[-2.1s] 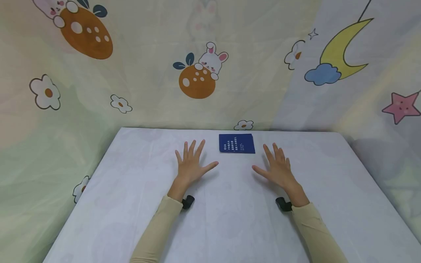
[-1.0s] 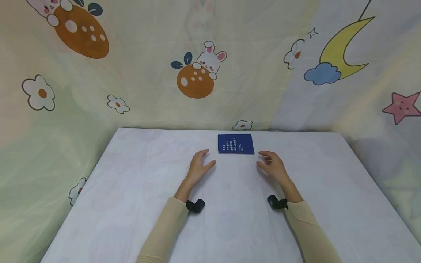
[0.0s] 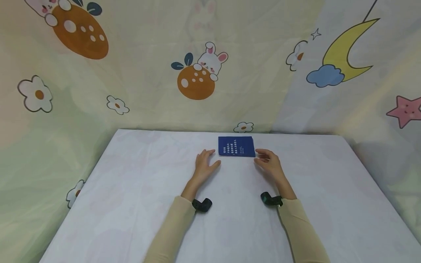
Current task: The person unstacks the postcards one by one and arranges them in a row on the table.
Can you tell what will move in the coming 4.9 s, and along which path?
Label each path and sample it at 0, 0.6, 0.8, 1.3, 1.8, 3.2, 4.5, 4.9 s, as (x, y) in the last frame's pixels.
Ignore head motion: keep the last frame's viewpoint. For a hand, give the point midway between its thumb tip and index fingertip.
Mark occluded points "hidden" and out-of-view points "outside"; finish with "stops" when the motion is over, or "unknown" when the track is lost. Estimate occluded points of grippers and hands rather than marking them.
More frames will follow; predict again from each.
blue postcard with white text and fine print: (236, 147) (236, 147) (236, 147) (237, 147) (237, 147) (238, 147) (239, 154) (243, 156)
left hand: (218, 157) (220, 153) (221, 154) (221, 155) (221, 154) (221, 154) (223, 161) (227, 164)
right hand: (258, 155) (257, 156) (257, 156) (258, 156) (259, 156) (258, 155) (262, 160) (265, 162)

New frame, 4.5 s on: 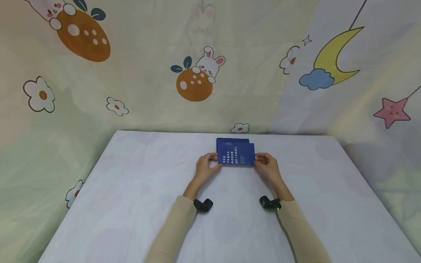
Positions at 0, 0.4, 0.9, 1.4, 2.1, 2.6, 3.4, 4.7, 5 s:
blue postcard with white text and fine print: (236, 153) (240, 156) (246, 158) (255, 161) (268, 166) (275, 168) (290, 170) (295, 171) (296, 172)
left hand: (220, 160) (224, 163) (230, 167) (239, 171) (252, 174) (260, 177) (275, 180) (281, 182) (281, 183)
right hand: (258, 159) (261, 161) (267, 163) (276, 166) (290, 170) (298, 174) (314, 176) (321, 178) (322, 178)

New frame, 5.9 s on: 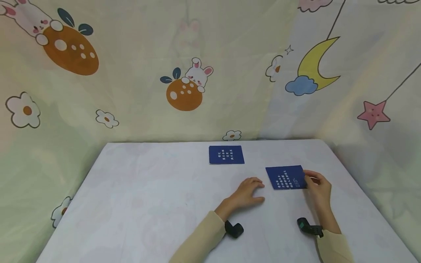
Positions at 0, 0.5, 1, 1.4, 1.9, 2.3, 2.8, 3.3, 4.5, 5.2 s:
left hand: (266, 194) (259, 185) (244, 177) (231, 173) (220, 168) (214, 164) (213, 162) (212, 163) (210, 158) (212, 166)
right hand: (310, 174) (298, 171) (280, 167) (261, 167) (251, 164) (249, 162) (247, 164) (246, 164) (246, 162) (248, 167)

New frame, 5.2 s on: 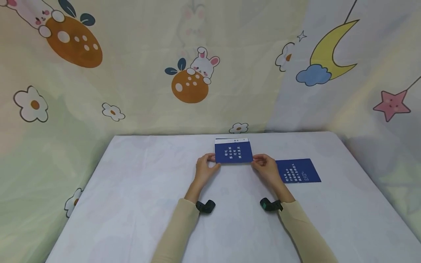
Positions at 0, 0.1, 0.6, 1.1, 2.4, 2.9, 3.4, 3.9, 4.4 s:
blue postcard with four lines of white text: (234, 152) (234, 153) (235, 160) (239, 166) (253, 173) stops
left hand: (219, 160) (219, 162) (220, 169) (223, 175) (237, 182) (241, 181) (240, 181) (239, 180) (233, 176)
right hand: (255, 161) (256, 162) (258, 169) (263, 175) (278, 182) (281, 183) (281, 183) (281, 181) (271, 176)

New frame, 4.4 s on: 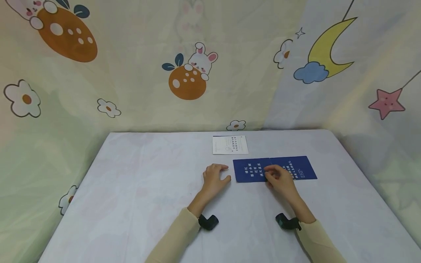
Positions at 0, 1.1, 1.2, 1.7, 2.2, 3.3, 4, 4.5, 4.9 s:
left hand: (230, 174) (214, 155) (213, 155) (214, 156) (214, 156) (214, 155) stops
right hand: (268, 173) (251, 155) stops

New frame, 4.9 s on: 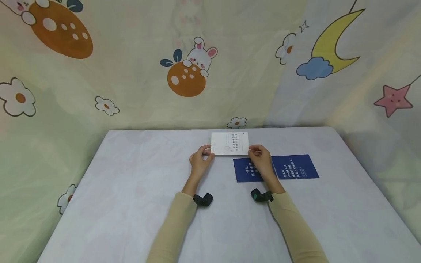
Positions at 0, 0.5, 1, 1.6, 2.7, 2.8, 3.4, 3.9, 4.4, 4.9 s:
white postcard with dark text: (230, 143) (229, 146) (226, 151) (224, 156) (216, 169) stops
left hand: (213, 151) (213, 154) (209, 160) (207, 166) (199, 179) stops
right hand: (251, 151) (251, 153) (248, 158) (247, 164) (239, 176) stops

